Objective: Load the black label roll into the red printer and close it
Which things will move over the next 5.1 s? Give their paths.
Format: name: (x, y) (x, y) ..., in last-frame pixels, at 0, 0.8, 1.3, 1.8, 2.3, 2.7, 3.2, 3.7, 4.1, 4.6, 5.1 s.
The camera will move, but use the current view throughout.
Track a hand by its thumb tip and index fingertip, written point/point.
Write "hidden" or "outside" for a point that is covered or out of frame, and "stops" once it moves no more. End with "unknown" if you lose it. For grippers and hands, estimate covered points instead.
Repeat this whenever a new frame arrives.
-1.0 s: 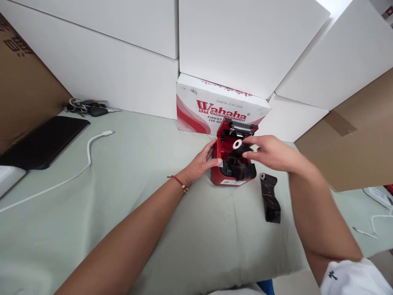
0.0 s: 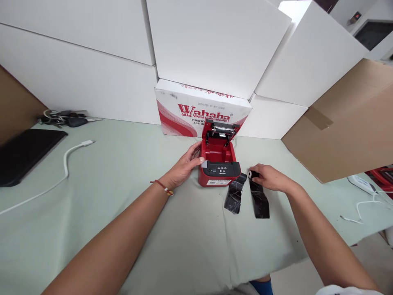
red and black label printer: (219, 160) (213, 164) (211, 164) (218, 159) (222, 162) (221, 160) (220, 158) (220, 158) (218, 161) (217, 164) (219, 159)
black label roll: (258, 188) (224, 167) (219, 159) (217, 155) (223, 164) (222, 167) (222, 167) (221, 169) (216, 155) (223, 163) (259, 171)
left hand: (205, 158)/(206, 141) (203, 153)/(205, 143) (202, 151)/(205, 143) (197, 135)/(198, 134) (202, 139)/(212, 146) (209, 159)/(213, 163) (209, 166)/(202, 133) (206, 164)/(200, 135) (207, 164)/(202, 138) stops
right hand: (255, 178)/(246, 173) (219, 154)/(215, 154) (215, 153)/(212, 149) (222, 185)/(215, 171) (223, 186)/(213, 172) (224, 186)/(216, 171) (224, 186)/(217, 171) (226, 188)/(218, 176) (224, 181)/(219, 173) (220, 158)/(216, 153) (261, 166)/(254, 161)

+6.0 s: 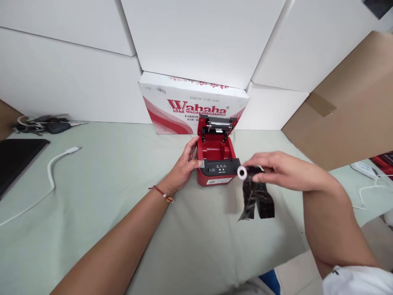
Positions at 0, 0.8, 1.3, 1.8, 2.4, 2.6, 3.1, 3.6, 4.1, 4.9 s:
black label roll: (251, 179) (215, 154) (213, 152) (218, 153) (224, 165) (223, 167) (220, 165) (215, 154) (225, 150) (240, 189)
black label roll: (265, 202) (265, 202) (265, 202) (265, 202) (265, 202) (265, 202) (265, 202) (265, 202) (265, 202) (260, 186)
left hand: (204, 160)/(201, 135) (204, 162)/(203, 135) (203, 161)/(200, 136) (199, 117)/(200, 111) (199, 156)/(210, 153) (205, 161)/(211, 151) (205, 164)/(200, 129) (204, 163)/(202, 134) (203, 162)/(200, 133) (201, 160)/(202, 135)
right hand: (248, 175)/(237, 172) (215, 149)/(212, 146) (223, 181)/(216, 168) (228, 178)/(218, 167) (229, 181)/(220, 168) (229, 181)/(220, 168) (229, 181)/(220, 169) (221, 149)/(219, 154) (226, 153)/(222, 149) (265, 172)/(257, 168)

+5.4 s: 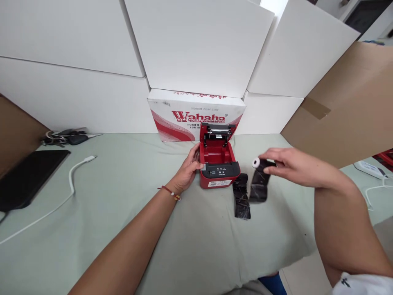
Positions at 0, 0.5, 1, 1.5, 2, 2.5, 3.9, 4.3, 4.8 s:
black label roll: (262, 173) (221, 163) (219, 160) (216, 158) (220, 161) (221, 170) (220, 164) (261, 168) (262, 187)
left hand: (203, 165)/(203, 143) (204, 166)/(204, 142) (204, 166)/(204, 142) (203, 160)/(200, 140) (190, 137)/(202, 133) (206, 169)/(202, 146) (206, 168)/(203, 144) stops
right hand: (259, 170)/(251, 167) (220, 158)/(217, 156) (216, 155)/(212, 149) (225, 183)/(215, 175) (229, 185)/(216, 175) (230, 186)/(219, 174) (219, 159)/(218, 155) (261, 161)/(256, 156) (246, 175)/(239, 172)

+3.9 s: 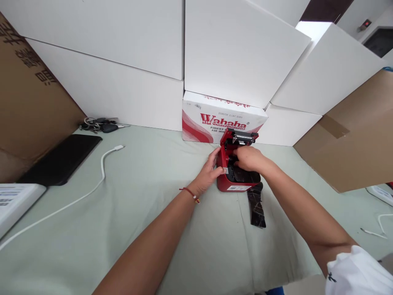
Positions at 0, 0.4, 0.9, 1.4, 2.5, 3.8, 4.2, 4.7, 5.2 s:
red and black label printer: (232, 168) (238, 163) (238, 163) (237, 163) (236, 163) (243, 167) (241, 166) stops
black label roll: (256, 201) (256, 201) (257, 198) (270, 174) (237, 161) (244, 174) stops
black label roll: (238, 167) (283, 177) (278, 199) stops
left hand: (226, 169)/(223, 146) (225, 168)/(223, 146) (225, 167)/(223, 146) (226, 168)/(224, 146) (226, 168)/(224, 146) (229, 160)/(234, 161) (229, 168)/(218, 137) (231, 168)/(212, 138) (231, 168)/(211, 139)
right hand: (237, 163)/(235, 159) (282, 170)/(275, 165) (260, 182)/(253, 178) (269, 171)/(257, 166) (242, 183)/(234, 172) (248, 192)/(241, 180) stops

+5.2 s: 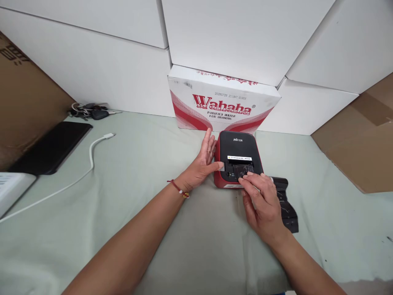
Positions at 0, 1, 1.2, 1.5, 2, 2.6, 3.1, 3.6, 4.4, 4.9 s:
black label roll: (240, 170) (234, 153) (241, 153) (278, 203) (255, 228) stops
black label roll: (284, 199) (284, 199) (284, 199) (284, 199) (281, 195) (270, 187) (248, 163) (236, 157) (237, 154) (242, 162)
left hand: (227, 164)/(207, 127) (226, 162)/(221, 134) (225, 161)/(222, 134) (224, 160)/(222, 134) (224, 160)/(223, 134) (224, 159)/(223, 134) (222, 159)/(223, 134) (223, 158)/(223, 135) (217, 134)/(213, 117) (217, 131)/(230, 135)
right hand: (248, 191)/(238, 179) (237, 156)/(234, 150) (246, 155)/(241, 149) (283, 198)/(272, 186) (284, 183)/(274, 176) (273, 177)/(264, 172) (253, 157)/(242, 151) (234, 152)/(228, 146) (250, 186)/(233, 177) (252, 190)/(238, 179)

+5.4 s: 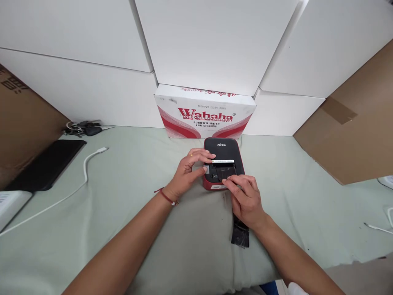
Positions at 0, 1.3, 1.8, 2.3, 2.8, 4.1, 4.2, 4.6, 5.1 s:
black label roll: (240, 232) (240, 232) (240, 232) (240, 232) (234, 211) (208, 161) (204, 166) (209, 165) (227, 166)
black label roll: (224, 172) (221, 163) (263, 188) (237, 218) stops
left hand: (212, 168)/(213, 162) (210, 167)/(210, 139) (210, 166)/(209, 141) (209, 166)/(210, 141) (209, 166)/(210, 141) (210, 165)/(211, 140) (210, 165)/(211, 140) (209, 165)/(210, 141) (206, 134)/(205, 122)
right hand: (235, 190)/(221, 179) (223, 160)/(222, 155) (269, 174)/(266, 170) (252, 184)/(247, 180) (239, 199)/(232, 190) (221, 152)/(216, 149) (219, 154)/(214, 152) (222, 189)/(215, 178) (230, 186)/(217, 178)

